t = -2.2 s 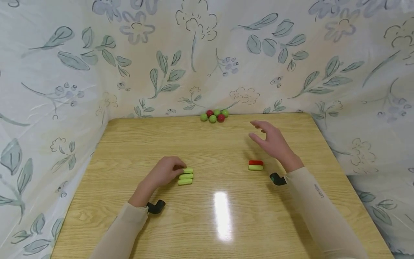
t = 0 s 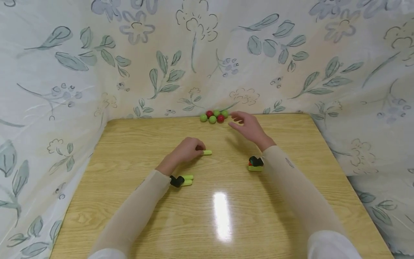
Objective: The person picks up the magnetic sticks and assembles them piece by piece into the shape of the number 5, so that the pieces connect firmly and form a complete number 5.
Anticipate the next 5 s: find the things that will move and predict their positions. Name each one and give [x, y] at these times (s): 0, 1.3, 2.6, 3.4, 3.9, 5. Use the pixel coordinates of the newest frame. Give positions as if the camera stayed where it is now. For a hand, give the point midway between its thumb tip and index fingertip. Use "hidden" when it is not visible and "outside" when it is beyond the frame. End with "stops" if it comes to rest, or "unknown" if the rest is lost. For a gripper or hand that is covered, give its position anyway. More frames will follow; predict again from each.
red magnetic ball: [221, 119] [221, 119] [220, 119] [220, 120] [223, 121] [226, 130]
right hand: [231, 118] [225, 117] [222, 118] [223, 119] [224, 120] [228, 129]

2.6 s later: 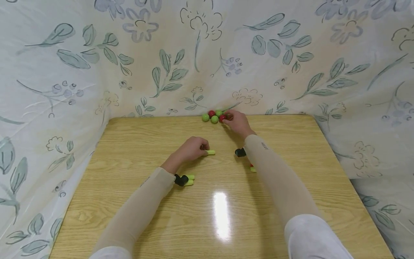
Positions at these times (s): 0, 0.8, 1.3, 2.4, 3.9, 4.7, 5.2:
lime green magnetic stick: [209, 153] [209, 152] [209, 152] [207, 146] [212, 143] stops
red magnetic ball: [223, 119] [223, 120] [225, 121] [228, 130] [225, 141] stops
left hand: [209, 153] [209, 153] [209, 152] [207, 146] [211, 142] stops
right hand: [225, 118] [225, 119] [226, 120] [230, 130] [227, 141] [225, 143] [224, 143]

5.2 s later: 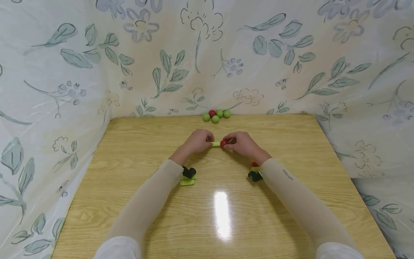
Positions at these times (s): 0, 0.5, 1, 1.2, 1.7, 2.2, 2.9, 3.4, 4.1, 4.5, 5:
green magnetic ball: [206, 117] [206, 117] [206, 117] [206, 117] [206, 117] [206, 117] [206, 117] [207, 118] [205, 120] [203, 122] [202, 127]
left hand: [214, 144] [214, 143] [209, 134] [206, 128] [202, 121] [202, 118] [205, 114] [206, 117] [207, 119] [204, 121] [202, 126]

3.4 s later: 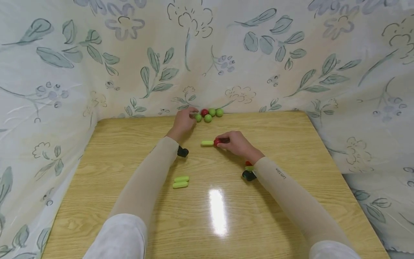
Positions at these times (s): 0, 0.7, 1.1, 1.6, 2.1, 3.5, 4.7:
green magnetic ball: [199, 118] [197, 120] [195, 121] [193, 127] [192, 132] [197, 145] [197, 145]
left hand: [198, 116] [199, 119] [196, 121] [194, 126] [193, 131] [198, 145] [198, 144]

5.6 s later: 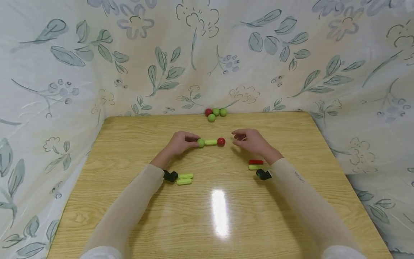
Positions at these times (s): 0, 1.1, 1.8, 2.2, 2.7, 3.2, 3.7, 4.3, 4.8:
red magnetic stick: [256, 163] [254, 161] [254, 161] [250, 159] [238, 156] [226, 156] [219, 155] [211, 155] [207, 154]
right hand: [234, 139] [255, 161] [256, 163] [252, 160] [240, 157] [228, 159] [221, 158] [211, 156] [207, 153]

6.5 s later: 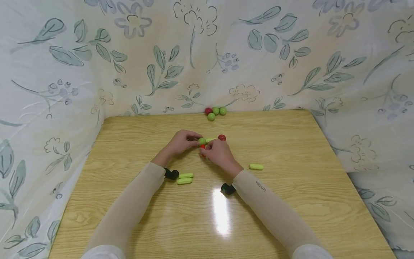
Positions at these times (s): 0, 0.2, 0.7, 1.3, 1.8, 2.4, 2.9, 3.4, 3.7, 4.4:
right hand: [205, 153] [205, 153] [207, 149] [220, 127] [223, 121] [218, 114] [214, 114] stops

